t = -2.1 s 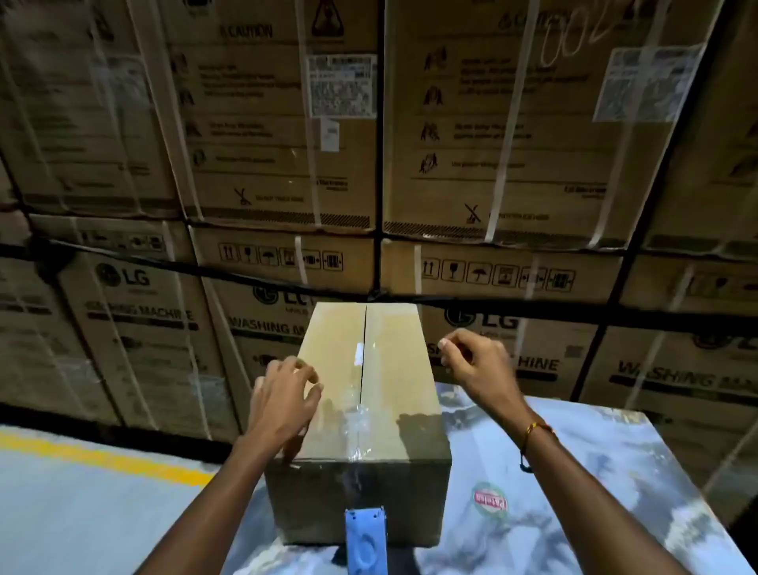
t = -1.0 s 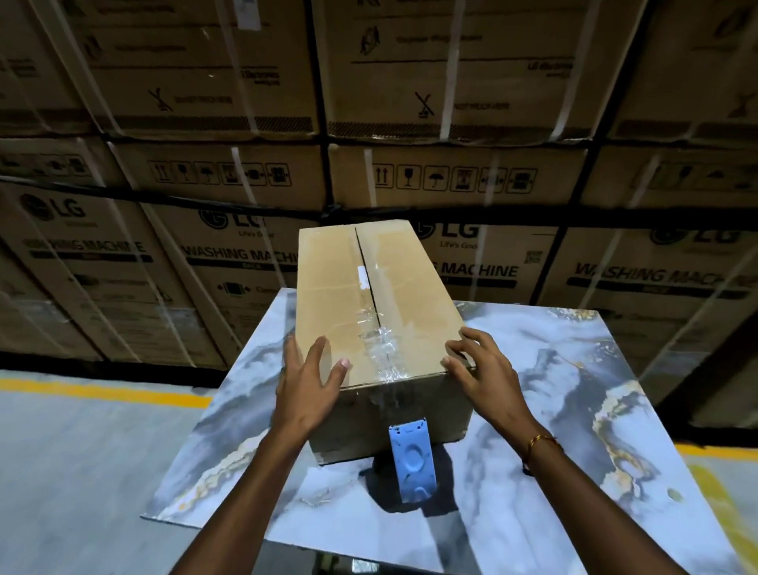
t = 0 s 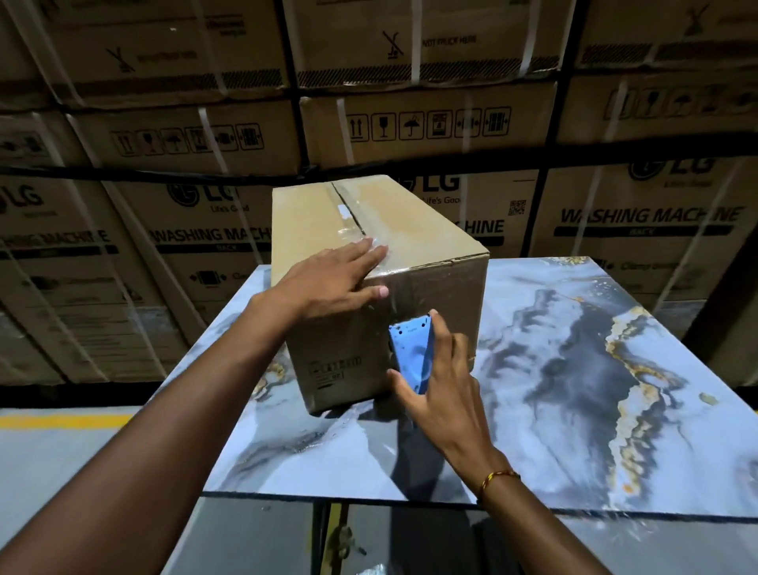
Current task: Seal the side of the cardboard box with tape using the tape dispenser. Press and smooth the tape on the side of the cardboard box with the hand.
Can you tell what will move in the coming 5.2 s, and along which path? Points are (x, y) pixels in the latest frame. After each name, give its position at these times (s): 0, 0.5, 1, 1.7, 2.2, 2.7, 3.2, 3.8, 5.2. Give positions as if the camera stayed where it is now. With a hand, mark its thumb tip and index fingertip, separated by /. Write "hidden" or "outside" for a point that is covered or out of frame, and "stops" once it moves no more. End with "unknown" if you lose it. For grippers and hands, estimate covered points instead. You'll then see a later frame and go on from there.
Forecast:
small brown cardboard box: (373, 290) (372, 306) (372, 308) (372, 308) (377, 318) (372, 313) stops
blue tape dispenser with tape roll: (412, 362) (403, 396) (412, 390) (445, 427) (467, 443) (476, 442) stops
left hand: (386, 290)/(386, 240) (388, 297)/(389, 241) (394, 296)/(390, 240) (392, 295)/(388, 242) (386, 310)/(388, 247) (382, 308)/(386, 248) (381, 302)/(387, 247) (381, 312)/(388, 246) (354, 263)/(363, 249)
right hand: (390, 374)/(430, 311) (406, 375)/(447, 313) (409, 359)/(425, 303) (433, 386)/(449, 392) (458, 402)/(469, 426) (418, 296)/(411, 323) (391, 277)/(393, 316) (398, 301)/(408, 346) (379, 284)/(385, 269)

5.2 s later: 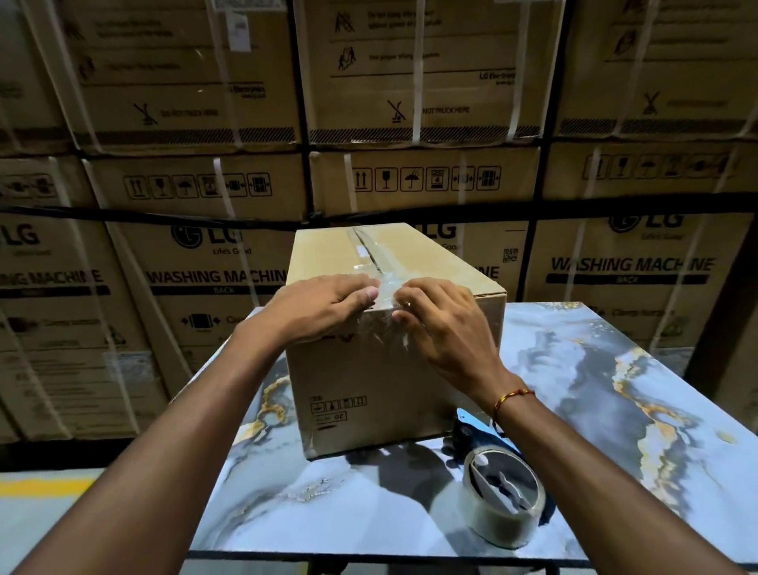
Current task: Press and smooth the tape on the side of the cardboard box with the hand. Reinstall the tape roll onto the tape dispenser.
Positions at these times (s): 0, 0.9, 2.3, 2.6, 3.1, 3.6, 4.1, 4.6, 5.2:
small brown cardboard box: (391, 338) (391, 337) (396, 339) (396, 338) (397, 337) (394, 339) (396, 344) (400, 350) (400, 350)
blue tape dispenser with tape roll: (501, 485) (501, 485) (501, 485) (501, 485) (501, 485) (501, 485) (501, 485) (491, 487) (436, 469)
left hand: (376, 289)/(379, 279) (374, 288)/(380, 278) (394, 330)/(370, 295) (390, 338)/(385, 284) (399, 277)/(388, 280) (399, 279)/(379, 294) (390, 385)/(382, 340) (499, 482)/(468, 476) (401, 443)/(427, 418)
right hand: (399, 311)/(403, 297) (387, 314)/(404, 302) (421, 308)/(424, 297) (413, 351)/(423, 296) (409, 335)/(426, 299) (416, 353)/(427, 294) (474, 415)/(473, 388) (521, 466)/(533, 461) (534, 484)/(520, 462)

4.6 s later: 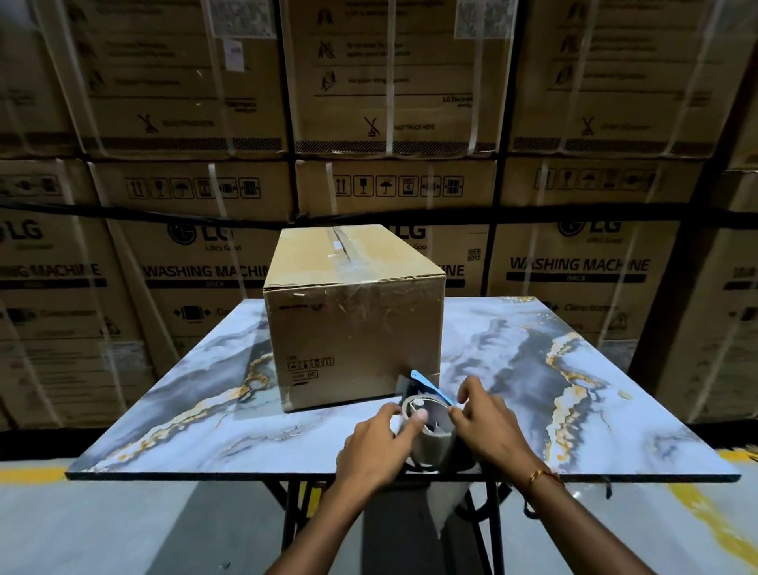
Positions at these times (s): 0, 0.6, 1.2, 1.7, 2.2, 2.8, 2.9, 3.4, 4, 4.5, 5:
blue tape dispenser with tape roll: (429, 424) (388, 414) (389, 412) (380, 408) (385, 410) (393, 417) stops
left hand: (426, 408)/(410, 415) (359, 391)/(381, 373) (391, 397)/(373, 369) (374, 388)/(365, 365) (377, 383)/(367, 369) (379, 391)/(370, 374) (377, 421)/(381, 414) (393, 463)/(392, 463) (383, 449)/(386, 459) (372, 466)/(371, 442) (384, 458)/(386, 468)
right hand: (453, 409)/(463, 404) (462, 422)/(451, 405) (421, 442)/(418, 440) (401, 435)/(400, 433) (411, 446)/(416, 452) (411, 477)/(413, 473) (413, 473)/(413, 467) (433, 437)/(407, 452) (415, 450)/(415, 446) (415, 453)/(418, 459) (414, 457)/(415, 466)

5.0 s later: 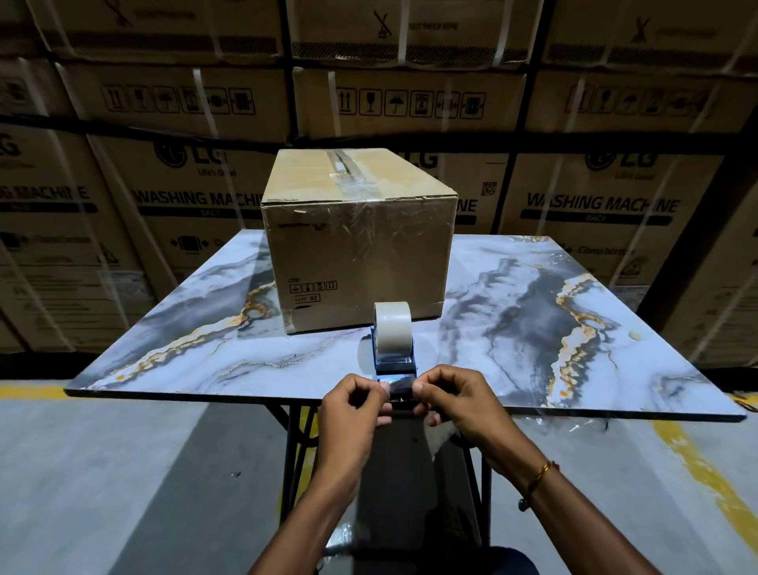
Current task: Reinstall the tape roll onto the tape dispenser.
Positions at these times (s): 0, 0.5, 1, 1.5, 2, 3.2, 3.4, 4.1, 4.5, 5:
left hand: (384, 387)/(385, 396) (383, 382)/(383, 393) (384, 379)/(380, 390) (385, 381)/(380, 393) (384, 381)/(381, 394) (385, 379)/(382, 393) (385, 381)/(381, 393) (385, 384)/(377, 396) (385, 389)/(380, 398) (384, 395)/(357, 392)
right hand: (415, 387)/(416, 395) (440, 364)/(432, 363) (414, 377)/(417, 387) (414, 383)/(415, 386) (414, 380)/(418, 390) (408, 383)/(413, 394) (409, 388)/(416, 394) (402, 377)/(420, 371) (407, 387)/(419, 373) (404, 388)/(417, 374)

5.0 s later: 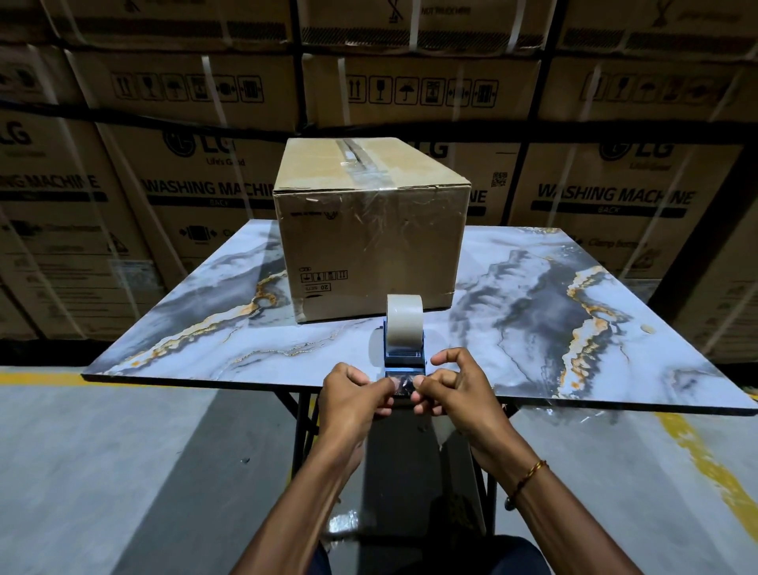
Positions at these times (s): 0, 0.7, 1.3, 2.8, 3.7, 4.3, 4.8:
blue tape dispenser with tape roll: (405, 341) (405, 341) (405, 341) (405, 341) (407, 349) (467, 346) (534, 323)
left hand: (395, 384)/(368, 381) (389, 383)/(370, 373) (393, 384)/(373, 372) (393, 382)/(381, 368) (389, 355)/(392, 355) (467, 286)/(444, 297) (532, 287)/(507, 299)
right hand: (415, 377)/(428, 363) (416, 382)/(432, 366) (405, 385)/(426, 361) (423, 382)/(433, 365) (416, 347)/(416, 349) (479, 342)/(483, 339) (533, 331)/(546, 326)

